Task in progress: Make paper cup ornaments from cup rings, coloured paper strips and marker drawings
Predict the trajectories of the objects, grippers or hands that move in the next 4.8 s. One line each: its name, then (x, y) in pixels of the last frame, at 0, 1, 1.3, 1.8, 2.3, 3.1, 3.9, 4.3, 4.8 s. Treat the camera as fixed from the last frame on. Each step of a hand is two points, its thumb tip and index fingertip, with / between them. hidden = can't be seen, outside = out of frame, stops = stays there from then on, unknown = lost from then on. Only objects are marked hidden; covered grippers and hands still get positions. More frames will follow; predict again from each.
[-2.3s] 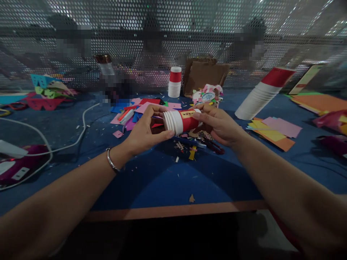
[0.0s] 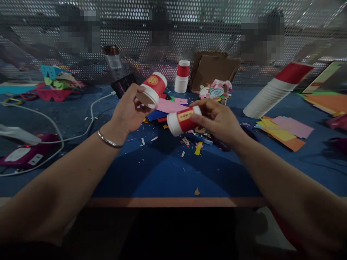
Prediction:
red and white paper cup stack: (184, 121) (158, 135) (158, 135) (158, 135) (158, 135) (161, 114) (172, 113) (164, 116) (156, 120)
red and white paper cup: (152, 90) (169, 96) (176, 117) (175, 120) (188, 85) (192, 93) stops
left hand: (147, 89)/(144, 91) (169, 109)/(164, 90) (171, 115)/(173, 104) (171, 116)/(164, 111) (163, 100)/(162, 101) (169, 121)/(165, 109) (170, 93)/(171, 102) unknown
right hand: (189, 117)/(189, 110) (175, 93)/(181, 90) (170, 102)/(174, 102) (162, 112)/(170, 111) (187, 76)/(192, 73) (187, 102)/(189, 98) (190, 114)/(182, 114) (204, 107)/(200, 109) (206, 104)/(203, 107)

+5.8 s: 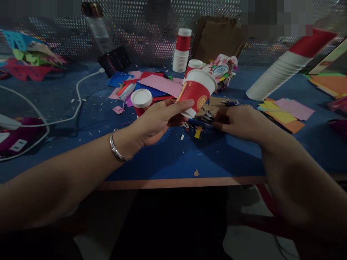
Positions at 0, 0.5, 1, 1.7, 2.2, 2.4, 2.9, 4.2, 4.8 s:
red and white paper cup: (196, 93) (194, 96) (212, 106) (192, 110) (192, 110) (191, 109) (194, 113) (188, 102) (199, 103)
dark-handled snips: (218, 124) (229, 105) (232, 85) (214, 75) (220, 80) (224, 77) (229, 77) (213, 89) (237, 80)
left hand: (199, 98)/(191, 107) (198, 109)/(194, 110) (204, 106)/(203, 117) (209, 127)/(197, 97) (202, 128)/(198, 93) (206, 128)/(197, 91) (210, 99)/(200, 95) (202, 106)/(188, 80) (204, 111)/(192, 98)
right hand: (215, 124)/(219, 125) (227, 106)/(230, 108) (220, 94)/(227, 94) (198, 84)/(203, 96) (201, 89)/(206, 98) (201, 92)/(209, 97) (204, 89)/(210, 94) (208, 88)/(207, 106) (209, 87)/(216, 91)

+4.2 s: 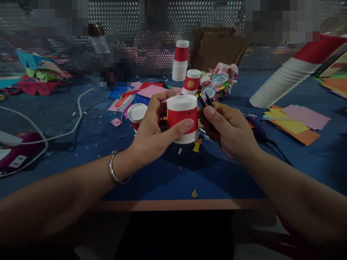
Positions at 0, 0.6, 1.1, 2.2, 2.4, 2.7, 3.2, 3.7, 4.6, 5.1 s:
red and white paper cup: (182, 119) (195, 118) (189, 107) (183, 97) (182, 96) (182, 97) (184, 99) (193, 105) (196, 104) (198, 103)
dark-handled snips: (208, 107) (233, 97) (218, 101) (195, 127) (194, 126) (193, 126) (195, 127) (197, 130) (196, 128) hidden
left hand: (196, 125)/(182, 96) (200, 128)/(188, 112) (188, 122)/(181, 96) (189, 120)/(175, 90) (189, 120)/(174, 92) (188, 119)/(175, 96) (188, 123)/(180, 98) (192, 126)/(185, 99) (191, 114)/(189, 104) (192, 116)/(193, 105)
right hand: (203, 105)/(204, 122) (205, 103)/(214, 105) (208, 103)/(212, 113) (191, 117)/(191, 135) (191, 116)/(190, 134) (190, 116)/(189, 134) (191, 116)/(190, 135) (193, 113)/(195, 135) (194, 117)/(197, 131) (192, 118)/(199, 133)

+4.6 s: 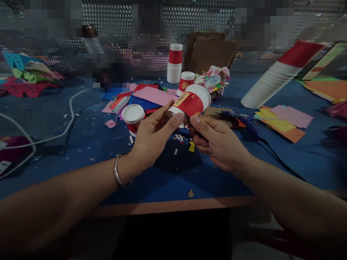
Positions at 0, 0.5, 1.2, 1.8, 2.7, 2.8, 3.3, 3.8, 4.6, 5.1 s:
left hand: (185, 114)/(183, 104) (187, 116)/(187, 105) (188, 127)/(187, 99) (184, 109)/(189, 107) (191, 113)/(192, 108) (192, 117)/(190, 104) (187, 114)/(182, 95) (190, 122)/(176, 105) (183, 108)/(181, 101) (186, 116)/(181, 98)
right hand: (188, 117)/(192, 131) (186, 117)/(194, 133) (189, 116)/(196, 137) (190, 117)/(194, 139) (190, 117)/(193, 137) stops

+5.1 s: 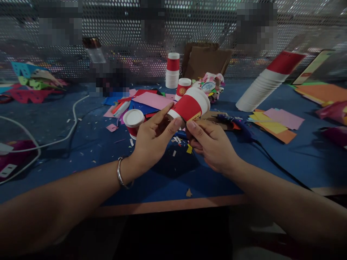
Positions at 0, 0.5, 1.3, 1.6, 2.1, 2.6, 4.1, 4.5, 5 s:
red and white paper cup: (189, 108) (191, 108) (192, 105) (192, 103) (190, 103) (192, 102) (194, 102) (193, 102) (194, 105)
left hand: (182, 120)/(178, 103) (187, 128)/(182, 102) (188, 127)/(182, 102) (187, 121)/(182, 100) (186, 118)/(183, 103) (188, 118)/(187, 107) (191, 123)/(188, 103) (189, 124)/(182, 98) (187, 130)/(185, 100)
right hand: (185, 120)/(191, 137) (186, 118)/(192, 138) (186, 119)/(190, 138) (187, 118)/(192, 137) (187, 118)/(191, 137) (187, 118)/(193, 139) (188, 121)/(196, 141) (188, 121)/(195, 141) (188, 120)/(190, 139)

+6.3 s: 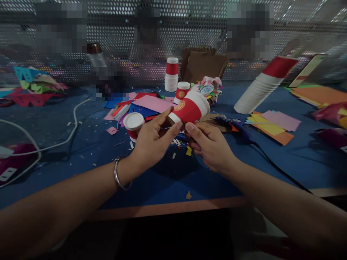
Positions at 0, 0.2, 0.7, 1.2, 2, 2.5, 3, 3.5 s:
left hand: (182, 124)/(177, 106) (183, 127)/(177, 106) (181, 127)/(175, 106) (182, 126)/(174, 111) (185, 127)/(180, 114) (185, 128)/(177, 113) (184, 128)/(175, 111) (183, 124)/(174, 108)

